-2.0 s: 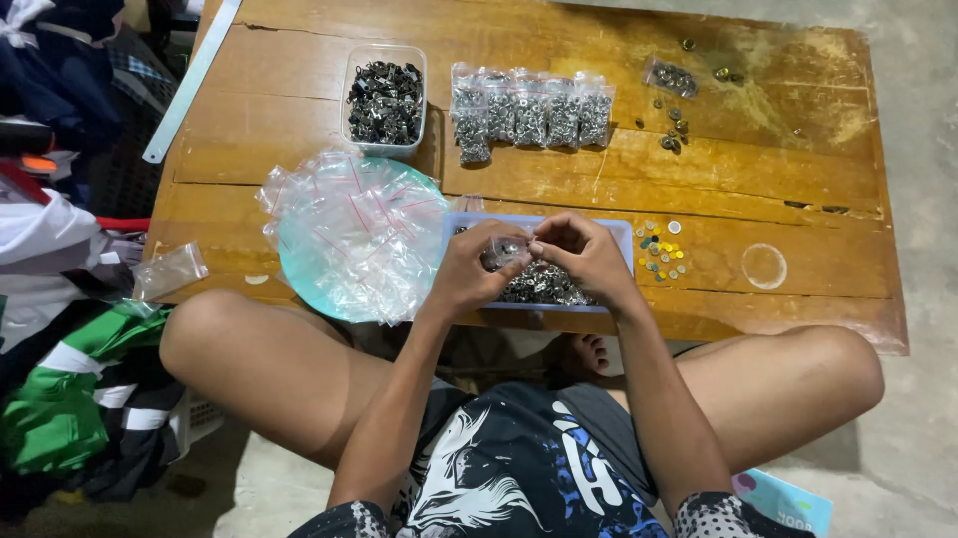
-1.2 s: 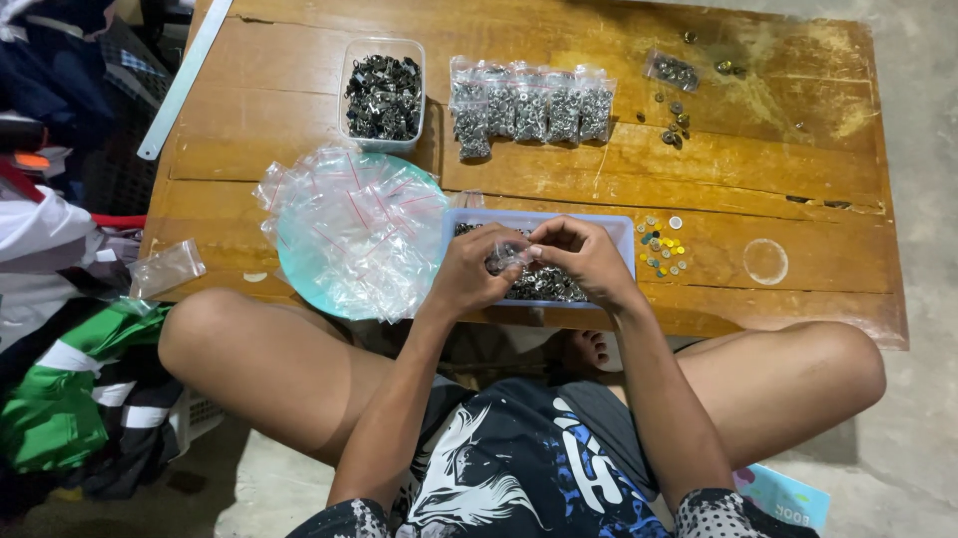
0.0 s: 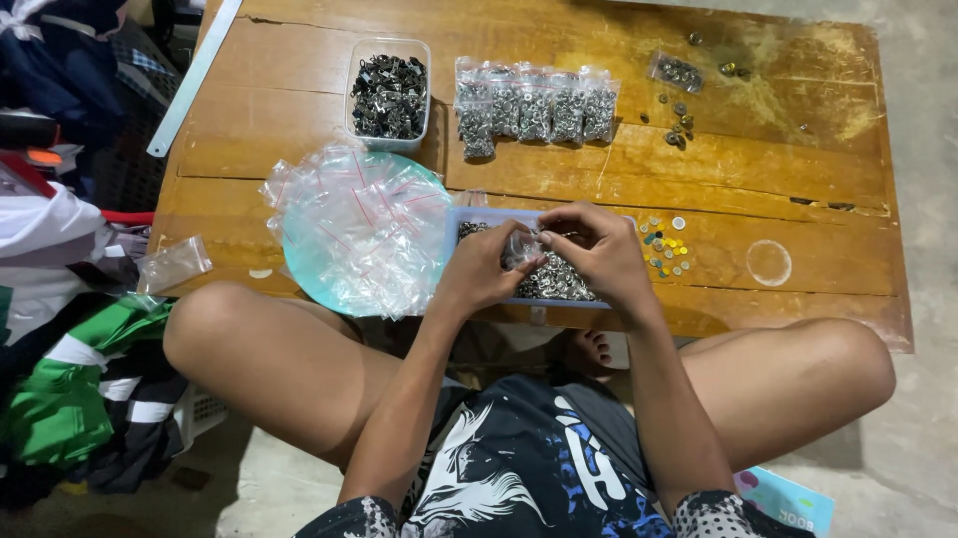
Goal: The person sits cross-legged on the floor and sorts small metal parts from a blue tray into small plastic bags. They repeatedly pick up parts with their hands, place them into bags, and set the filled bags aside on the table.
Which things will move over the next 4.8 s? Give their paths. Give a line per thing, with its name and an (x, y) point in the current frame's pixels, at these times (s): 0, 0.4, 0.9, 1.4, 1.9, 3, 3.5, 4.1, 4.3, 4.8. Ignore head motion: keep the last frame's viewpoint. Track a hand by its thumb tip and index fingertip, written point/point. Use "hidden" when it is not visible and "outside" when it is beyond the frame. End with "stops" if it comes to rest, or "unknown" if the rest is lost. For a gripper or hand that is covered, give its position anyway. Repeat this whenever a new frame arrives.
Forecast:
small clear zip bag of metal parts: (519, 250) (521, 252) (525, 251) (514, 240) (519, 239) (519, 244) (522, 246) (521, 240) (524, 229) (523, 229)
left hand: (536, 266)/(531, 238) (535, 264)/(531, 241) (543, 271)/(546, 233) (539, 245)/(528, 216) (537, 248)/(524, 223) (541, 249)/(529, 233) (539, 259)/(528, 239) (518, 250)/(526, 224) (536, 250)/(526, 213) (541, 250)/(531, 223)
right hand: (541, 240)/(542, 216) (540, 241)/(528, 230) (552, 249)/(546, 235) (551, 263)/(551, 242) (556, 269)/(540, 253) (562, 223)/(551, 211) (538, 237)/(524, 222) (562, 219)/(557, 205) (548, 240)/(541, 220) (545, 269)/(538, 259)

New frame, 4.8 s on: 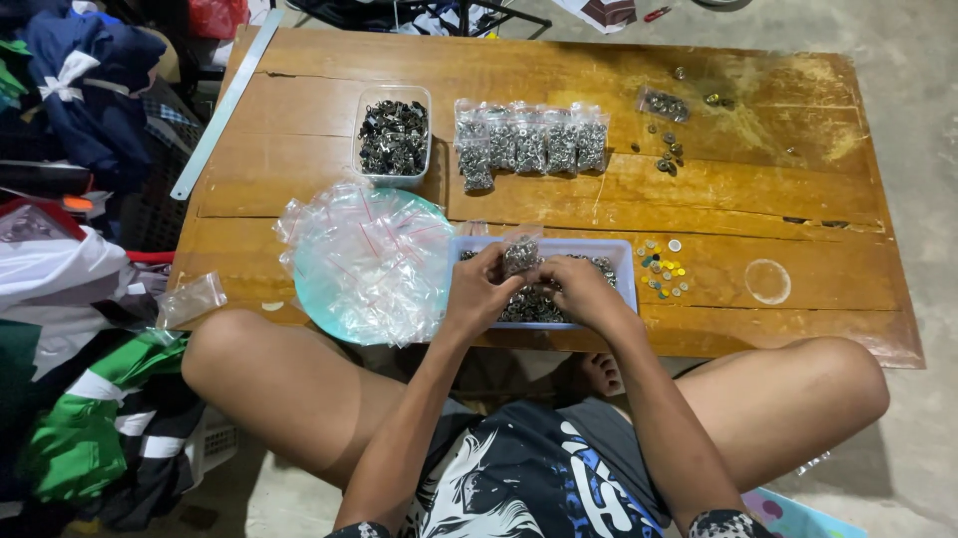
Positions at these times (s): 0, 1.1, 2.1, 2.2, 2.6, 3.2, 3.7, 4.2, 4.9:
left hand: (538, 275)/(527, 250) (539, 264)/(524, 273) (541, 265)/(523, 273) (528, 261)/(520, 254) (541, 278)/(528, 254) (531, 262)/(517, 248) (534, 261)/(519, 255) (534, 259)/(524, 247) (538, 267)/(530, 251)
right hand: (544, 293)/(537, 284) (555, 278)/(550, 271) (557, 288)/(550, 278) (558, 285)/(552, 274) (573, 277)/(564, 267) (549, 301)/(542, 286) (555, 286)/(548, 275) (562, 272)/(554, 265) (558, 280)/(545, 269)

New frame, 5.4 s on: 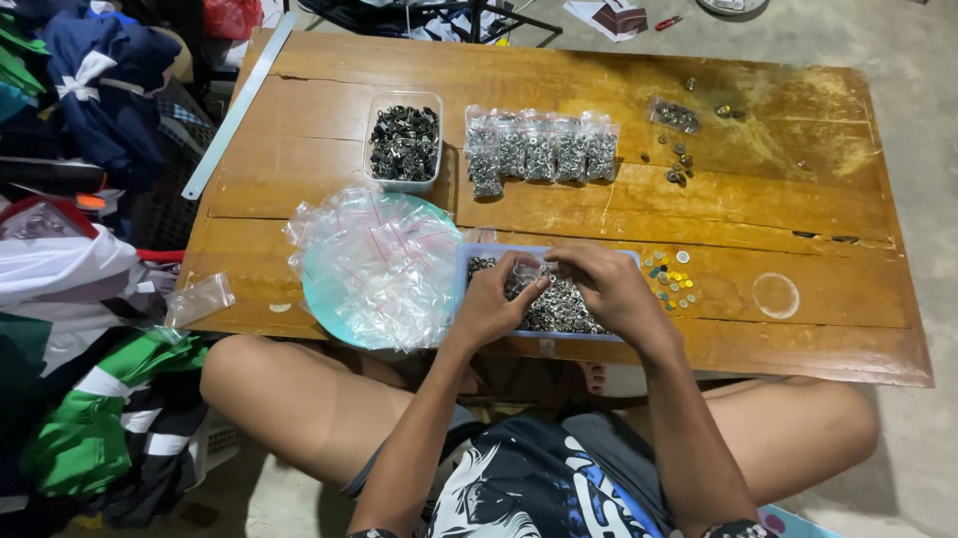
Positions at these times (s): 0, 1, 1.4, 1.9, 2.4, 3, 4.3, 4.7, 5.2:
small clear zip bag of metal parts: (521, 278) (522, 282) (526, 277) (524, 275) (505, 352) (522, 307) (523, 289) (530, 290) (531, 291)
left hand: (547, 285)/(541, 267) (545, 293)/(542, 272) (545, 294)/(543, 268) (546, 282)/(539, 270) (529, 346)/(523, 340) (545, 305)/(538, 297) (543, 291)/(538, 280) (551, 298)/(543, 283) (543, 304)/(535, 285)
right hand: (568, 270)/(544, 255) (538, 273)/(523, 256) (548, 268)/(524, 250) (576, 263)/(549, 250) (522, 358)/(522, 346) (557, 306)/(548, 299) (565, 293)/(551, 281) (559, 269)/(553, 259) (549, 291)/(534, 282)

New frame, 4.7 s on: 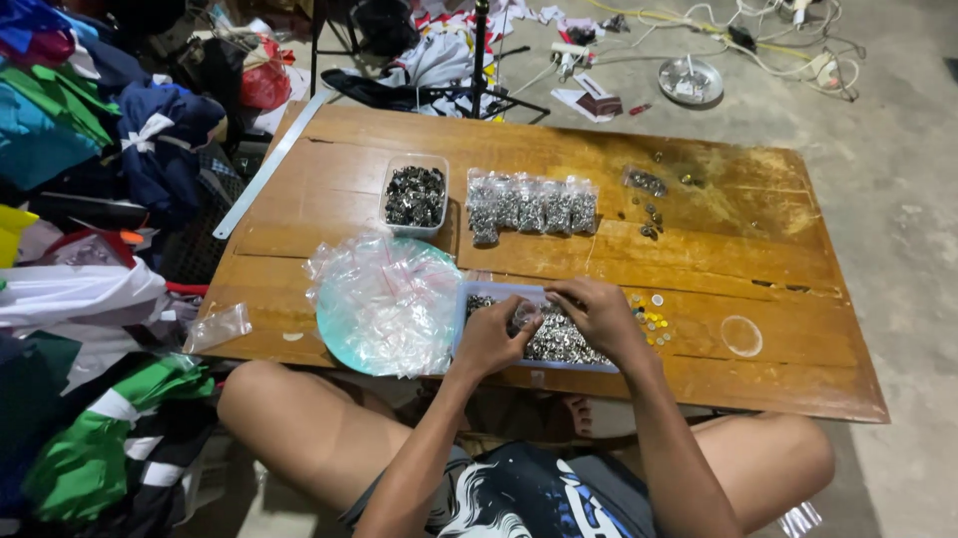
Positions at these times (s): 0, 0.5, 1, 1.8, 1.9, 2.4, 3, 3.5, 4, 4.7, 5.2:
left hand: (541, 322)/(535, 310) (534, 330)/(528, 314) (542, 329)/(534, 314) (530, 320)/(526, 296) (530, 312)/(526, 292) (539, 317)/(534, 301) (538, 314)/(529, 306) (539, 323)/(533, 310) (536, 315)/(531, 304) (538, 313)/(527, 302) (536, 314)/(532, 293)
right hand: (548, 297)/(543, 289) (539, 314)/(527, 307) (562, 299)/(549, 287) (550, 327)/(541, 316) (548, 320)/(542, 309) (546, 320)/(543, 310) (551, 305)/(546, 292) (531, 302)/(517, 288) (551, 302)/(544, 296) (544, 325)/(537, 313) (544, 320)/(540, 309)

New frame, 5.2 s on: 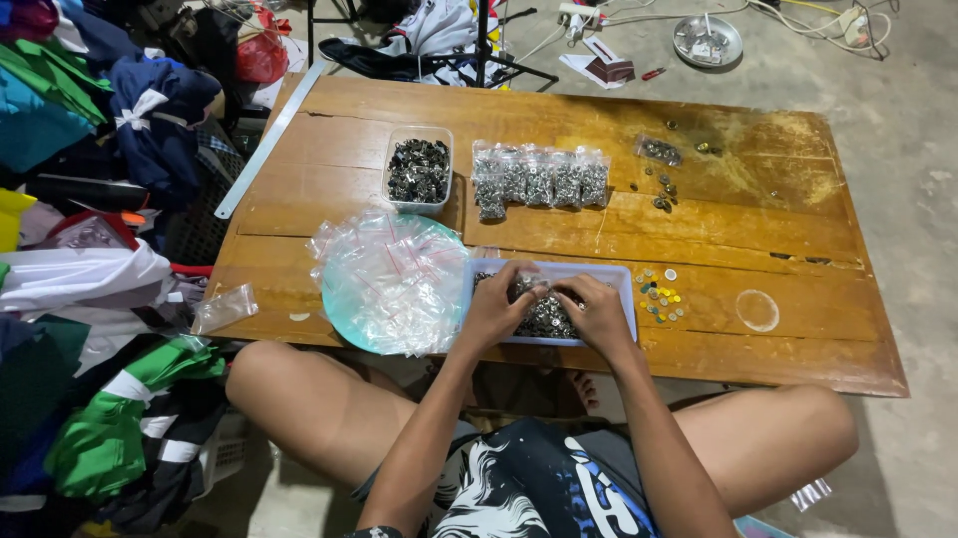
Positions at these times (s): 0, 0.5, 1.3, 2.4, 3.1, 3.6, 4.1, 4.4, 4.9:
left hand: (546, 291)/(542, 270) (547, 294)/(544, 282) (546, 309)/(549, 291) (547, 288)/(533, 263) (546, 285)/(530, 271) (547, 288)/(535, 277) (552, 298)/(539, 284) stops
right hand: (554, 297)/(550, 286) (565, 275)/(561, 267) (546, 293)/(534, 276) (555, 321)/(544, 306) (538, 325)/(527, 311) (557, 303)/(546, 301) (566, 275)/(553, 265) (554, 278)/(533, 267) (552, 281)/(531, 272)

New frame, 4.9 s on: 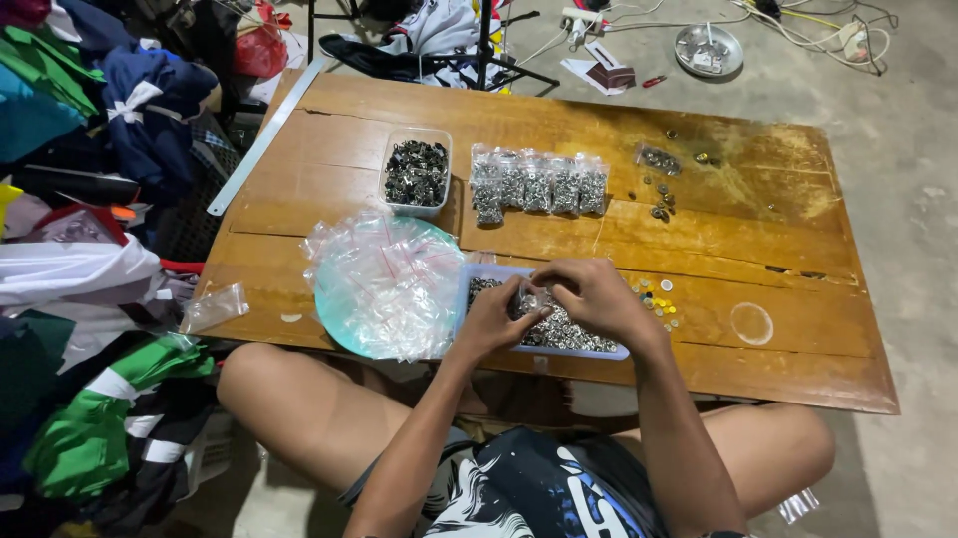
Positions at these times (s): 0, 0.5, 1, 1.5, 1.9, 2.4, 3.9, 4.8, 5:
small clear zip bag of metal parts: (530, 299) (521, 295) (509, 293) (506, 298) (524, 305) (528, 314) stops
left hand: (545, 317)/(536, 297) (538, 293)/(526, 292) (527, 283)/(519, 287) (533, 287)/(521, 300) (548, 309)/(533, 300) (542, 330)/(531, 306) stops
right hand: (551, 290)/(530, 280) (543, 324)/(544, 309) (544, 306)/(540, 297) (548, 305)/(544, 296) (558, 296)/(555, 290) (537, 313)/(527, 299) (554, 307)/(550, 291) (546, 304)/(539, 291) (540, 309)/(534, 294)

